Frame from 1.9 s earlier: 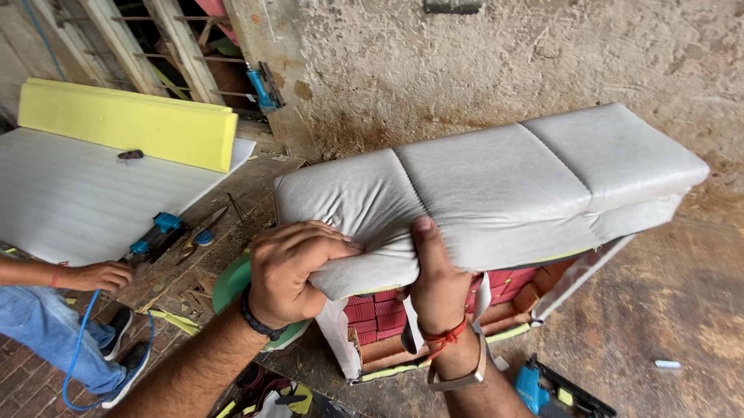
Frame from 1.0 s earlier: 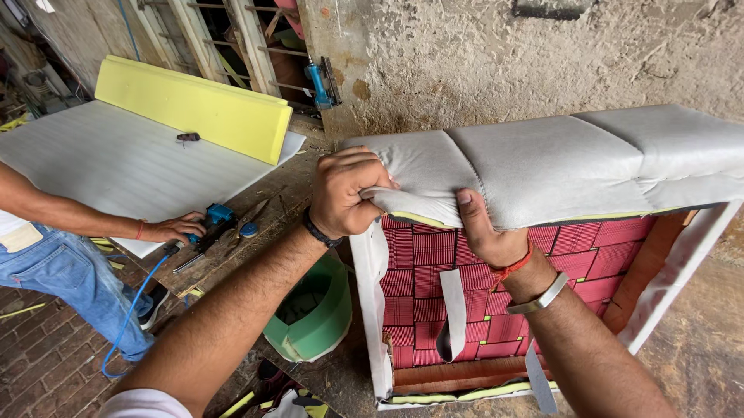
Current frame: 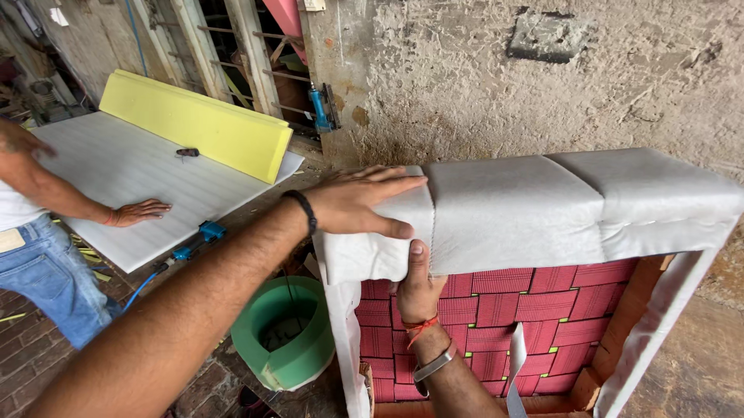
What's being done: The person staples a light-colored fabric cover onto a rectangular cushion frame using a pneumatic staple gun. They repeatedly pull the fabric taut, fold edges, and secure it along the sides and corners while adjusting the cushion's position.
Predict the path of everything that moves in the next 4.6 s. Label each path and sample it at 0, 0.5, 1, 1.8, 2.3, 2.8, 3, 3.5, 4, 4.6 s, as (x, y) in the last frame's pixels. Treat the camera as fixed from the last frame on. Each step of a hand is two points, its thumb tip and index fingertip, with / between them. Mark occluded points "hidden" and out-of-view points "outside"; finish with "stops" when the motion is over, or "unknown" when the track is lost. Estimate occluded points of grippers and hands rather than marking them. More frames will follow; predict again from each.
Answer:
light grey upholstered cushion frame: (511, 273) (510, 275) (518, 277) (534, 298) (563, 349) (540, 337) (544, 344) (560, 350) (541, 334) (541, 331)
blue pneumatic staple gun: hidden hidden outside (503, 390) outside outside outside outside outside outside
left hand: (409, 246)/(423, 177) (424, 263)/(426, 183) (414, 259)/(421, 188) (432, 281)/(441, 206) (455, 345)/(465, 259) (559, 226)/(534, 198) (577, 269)/(580, 222) (605, 393)/(673, 321) (569, 363)/(662, 293) (615, 288)/(632, 271)
right hand: (420, 245)/(406, 249) (412, 256)/(401, 267) outside (486, 400)/(488, 352) outside outside outside outside outside outside

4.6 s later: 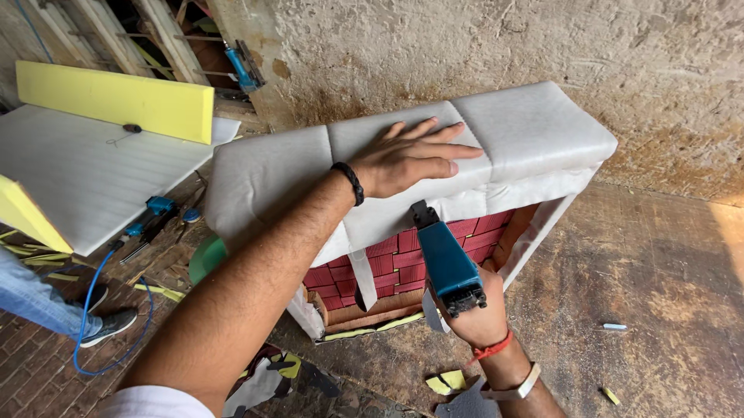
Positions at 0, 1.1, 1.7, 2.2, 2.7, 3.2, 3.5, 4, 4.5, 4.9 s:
light grey upholstered cushion frame: (407, 209) (407, 206) (409, 205) (390, 200) (397, 207) (401, 203) (415, 203) (417, 201) (424, 201) (424, 194)
blue pneumatic staple gun: (448, 261) (461, 326) (469, 345) (478, 369) (478, 369) (478, 369) (478, 369) (478, 369) (478, 369) (497, 347)
left hand: (448, 162)/(469, 149) (444, 135)/(455, 127) (234, 273)/(253, 197) (288, 218)/(292, 195) (296, 193)/(297, 193) (258, 179)/(280, 166) (264, 159)/(274, 121) (304, 207)/(273, 146) (308, 217)/(283, 164) (289, 216)/(265, 161)
right hand: (433, 288)/(443, 285) (456, 350)/(465, 315) (417, 319)/(418, 286) (268, 251)/(257, 227) (318, 235)/(286, 242) (310, 218)/(299, 236) (322, 218)/(312, 232) (321, 229)/(314, 225) (333, 266)/(335, 275) (489, 362)/(493, 355)

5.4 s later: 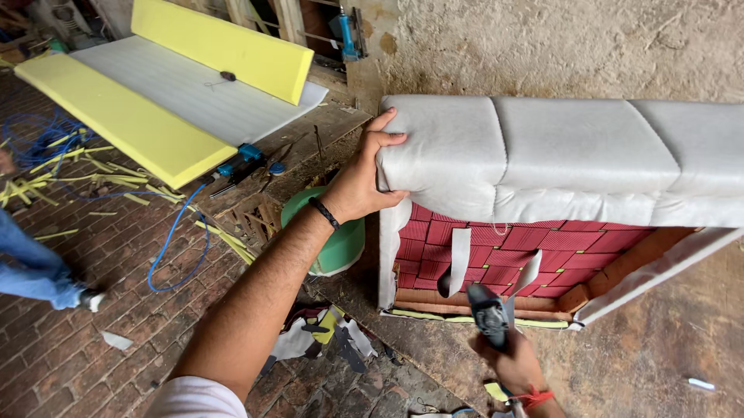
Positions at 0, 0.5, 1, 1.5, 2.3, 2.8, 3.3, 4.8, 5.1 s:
light grey upholstered cushion frame: (552, 209) (545, 210) (547, 216) (547, 221) (545, 249) (548, 219) (551, 214) (577, 267) outside
blue pneumatic staple gun: (493, 319) (417, 249) (449, 237) (495, 265) (538, 379) outside outside stops
left hand: (408, 195)/(403, 138) (430, 198)/(417, 147) (427, 190)/(421, 141) (424, 201)/(416, 152) (418, 243)/(406, 195) (383, 213)/(369, 174) (432, 261)/(421, 240) (652, 362)/(624, 360) outside
right hand: (475, 344)/(488, 339) (415, 274)/(425, 267) (435, 264)/(448, 267) (466, 279)/(479, 271) (511, 393)/(535, 387) outside/(597, 396) (644, 277)/(667, 253) (652, 313)/(660, 276) outside

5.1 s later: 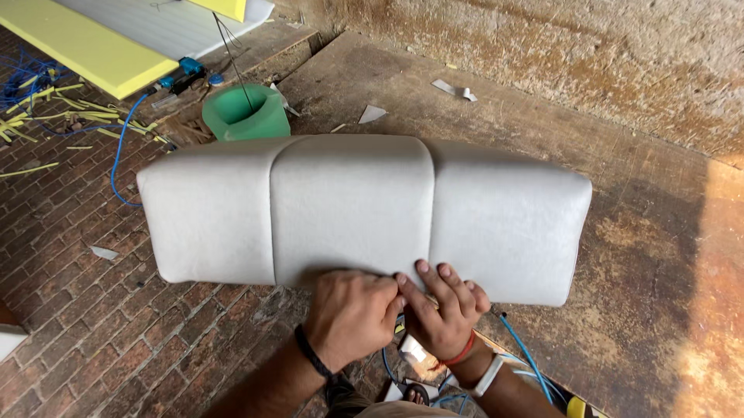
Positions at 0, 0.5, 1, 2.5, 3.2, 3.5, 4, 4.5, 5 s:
light grey upholstered cushion frame: (363, 215) (368, 270) (363, 241) (363, 228) (373, 231) (373, 229) (371, 231) (371, 212) (376, 77)
left hand: (404, 294)/(391, 298) outside (386, 377)/(378, 373) (407, 372)/(399, 359) (381, 399)/(375, 398) (396, 378)/(384, 380) (390, 384)/(378, 387) (406, 323)/(383, 331) (432, 56)/(413, 83)
right hand: (407, 292)/(401, 272) (453, 278)/(446, 261) (403, 247)/(410, 221) (397, 245)/(413, 231) (404, 215)/(419, 228) (417, 200)/(430, 217) (406, 207)/(426, 220) (423, 185)/(431, 183) (450, 148)/(460, 114)

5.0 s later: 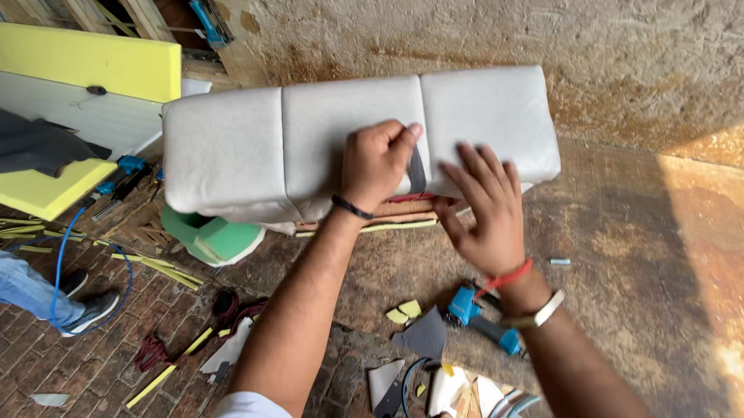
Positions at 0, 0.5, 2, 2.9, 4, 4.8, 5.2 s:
light grey upholstered cushion frame: (360, 157) (355, 109) (356, 106) (357, 118) (368, 105) (376, 104) (384, 108)
blue pneumatic staple gun: (482, 316) (482, 321) (429, 182) (433, 267) stops
left hand: (418, 130)/(401, 156) (390, 10)/(381, 40) (403, 10)/(393, 40) (401, 139)/(396, 153) (346, 201)/(336, 200) (362, 183)/(358, 183) (339, 233)/(348, 243)
right hand: (453, 212)/(456, 178) (463, 333)/(480, 313) (416, 207)/(427, 207) (443, 202)/(444, 195) (352, 109)/(352, 35) (379, 110)/(369, 36) (344, 136)/(327, 54)

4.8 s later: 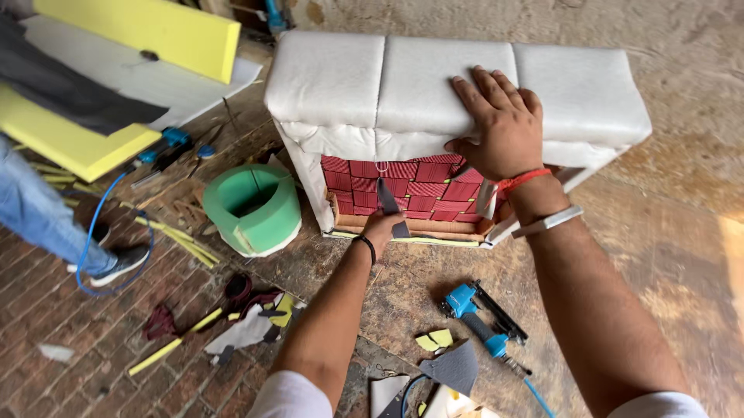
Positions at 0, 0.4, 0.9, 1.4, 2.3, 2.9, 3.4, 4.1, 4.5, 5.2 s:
light grey upholstered cushion frame: (442, 139) (455, 148) (465, 190) (458, 306) (435, 318) (445, 330) (468, 315) (457, 129) (450, 120) (452, 121)
blue pneumatic staple gun: (482, 316) (482, 316) (482, 316) (482, 316) (482, 316) (482, 316) (482, 316) (482, 316) (488, 316) (401, 144)
left hand: (406, 210)/(400, 207) (380, 263)/(388, 274) (387, 291)/(383, 304) outside outside outside (407, 381)/(386, 392) (407, 29)/(399, 60) (396, 0)/(387, 29) outside/(405, 30)
right hand: (448, 149)/(456, 76) (411, 174)/(411, 89) (391, 235)/(411, 177) outside/(385, 398) (368, 298)/(393, 307) (373, 286)/(391, 288) (387, 279)/(401, 265) (450, 273)/(479, 257) (461, 322)/(491, 300) (402, 180)/(413, 175)

